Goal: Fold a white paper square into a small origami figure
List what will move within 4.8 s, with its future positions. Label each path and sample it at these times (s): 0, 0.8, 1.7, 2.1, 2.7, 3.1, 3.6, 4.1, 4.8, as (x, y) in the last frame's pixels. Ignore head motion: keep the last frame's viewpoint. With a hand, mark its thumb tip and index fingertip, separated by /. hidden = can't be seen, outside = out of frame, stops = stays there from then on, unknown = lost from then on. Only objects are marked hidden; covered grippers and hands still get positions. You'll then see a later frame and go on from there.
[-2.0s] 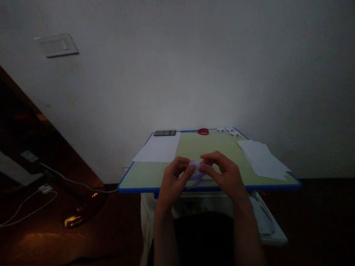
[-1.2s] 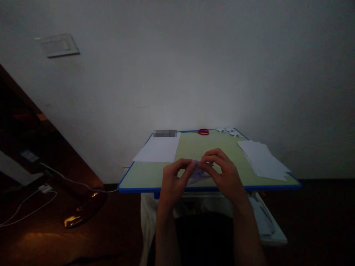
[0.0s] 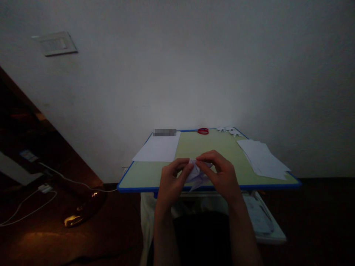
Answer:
left hand: (194, 165)/(194, 162) (195, 163)/(194, 166) (193, 163)/(193, 164) (191, 164)/(193, 163) (189, 163)/(191, 165) stops
right hand: (198, 162)/(197, 162) (198, 164)/(194, 162) (197, 167)/(191, 160) (196, 166)/(196, 163) (196, 165)/(194, 164) (196, 161)/(193, 155) (194, 169)/(193, 161) (198, 162)/(195, 163) (196, 169)/(193, 160)

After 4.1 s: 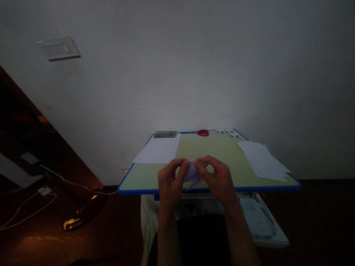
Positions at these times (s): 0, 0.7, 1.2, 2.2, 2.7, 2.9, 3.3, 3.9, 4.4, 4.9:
folded white origami paper: (192, 172) (193, 172) (193, 173) (194, 172) (199, 171) (198, 164) (200, 165) (200, 170) (203, 176) (204, 174)
left hand: (188, 164)/(189, 165) (188, 163)/(189, 164) (189, 163)/(190, 164) (189, 163)/(190, 163) (191, 168)/(191, 170) (186, 162)/(186, 163) (189, 163)/(187, 164) (194, 170)/(192, 171) (193, 177)/(192, 185) (192, 175)/(196, 182)
right hand: (197, 164)/(194, 166) (195, 171)/(192, 162) (198, 164)/(195, 166) (197, 172)/(196, 164) (202, 168)/(202, 150) (214, 174)/(211, 141) (202, 168)/(202, 155) (196, 172)/(200, 176) (198, 178)/(198, 176) (200, 177)/(199, 171)

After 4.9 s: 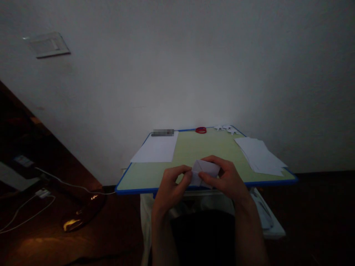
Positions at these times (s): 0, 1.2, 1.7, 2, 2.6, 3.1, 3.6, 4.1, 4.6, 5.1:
folded white origami paper: (203, 171) (195, 161) (187, 156) (186, 154) (187, 160) stops
left hand: (191, 173)/(195, 180) (188, 164)/(190, 167) (187, 157)/(185, 155) (185, 156)/(183, 156) (188, 162)/(183, 154) (191, 166)/(188, 163) (188, 163)/(186, 162) (186, 166)/(184, 169) (187, 164)/(185, 167) (189, 163)/(186, 161)
right hand: (199, 175)/(198, 169) (200, 162)/(204, 142) (192, 166)/(196, 144) (198, 158)/(197, 145) (195, 166)/(190, 159) (197, 168)/(196, 146) (191, 165)/(190, 153) (194, 169)/(192, 169) (201, 166)/(195, 157) (200, 159)/(196, 153)

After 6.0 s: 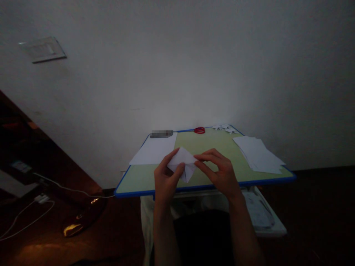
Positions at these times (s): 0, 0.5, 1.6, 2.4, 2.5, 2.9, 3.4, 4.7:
folded white origami paper: (184, 163) (184, 163) (190, 171) (191, 170) stops
left hand: (185, 165)/(178, 150) (185, 164)/(179, 151) (191, 167)/(190, 160) (189, 162)/(186, 156) (189, 162)/(187, 159) (188, 162)/(187, 160) (188, 163)/(188, 161) (185, 164)/(186, 165)
right hand: (197, 162)/(194, 158) (196, 162)/(192, 158) (192, 167)/(195, 169) (192, 160)/(193, 161) (191, 160)/(193, 162) (191, 161)/(192, 162) (191, 162)/(193, 163) (196, 169)/(195, 168)

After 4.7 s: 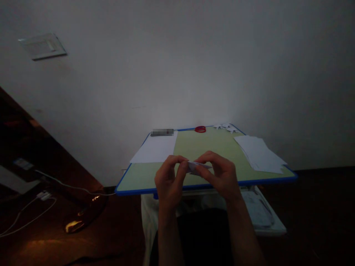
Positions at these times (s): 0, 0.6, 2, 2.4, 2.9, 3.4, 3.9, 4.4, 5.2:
folded white origami paper: (192, 168) (191, 167) (191, 167) (194, 167) (191, 165) (193, 167) (194, 168) (198, 162) (200, 160)
left hand: (186, 163)/(187, 164) (184, 162)/(185, 164) (178, 161)/(178, 161) (183, 161)/(183, 161) (181, 160)/(180, 159) (183, 161)/(182, 160) (191, 163)/(189, 162) (191, 164)/(187, 158) (189, 163)/(190, 168)
right hand: (197, 168)/(197, 167) (195, 165)/(195, 167) (189, 171)/(194, 176) (192, 166)/(197, 176) (192, 169)/(195, 172) (196, 162)/(201, 174) (194, 163)/(197, 169) (198, 168)/(200, 151) (197, 164)/(206, 138)

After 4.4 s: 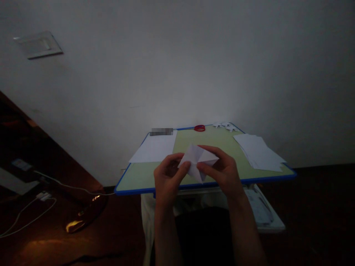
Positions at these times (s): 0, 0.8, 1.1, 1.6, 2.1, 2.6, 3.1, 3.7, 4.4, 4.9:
folded white origami paper: (197, 160) (199, 158) (199, 158) (199, 155) (189, 149) (187, 154) (187, 154) (181, 152) (176, 156) (178, 159)
left hand: (190, 163)/(186, 157) (188, 161)/(189, 166) (190, 160)/(189, 170) (195, 162)/(193, 169) (191, 157)/(183, 152) (195, 159)/(174, 142) (195, 158)/(176, 143) (187, 155)/(166, 145) (179, 153)/(158, 147) (175, 155)/(162, 145)
right hand: (197, 167)/(199, 150) (196, 162)/(205, 137) (197, 161)/(207, 141) (198, 158)/(208, 137) (200, 156)/(202, 144) (200, 153)/(199, 145) (199, 155)/(200, 149) (196, 158)/(192, 158) (189, 166)/(187, 158) (190, 159)/(186, 156)

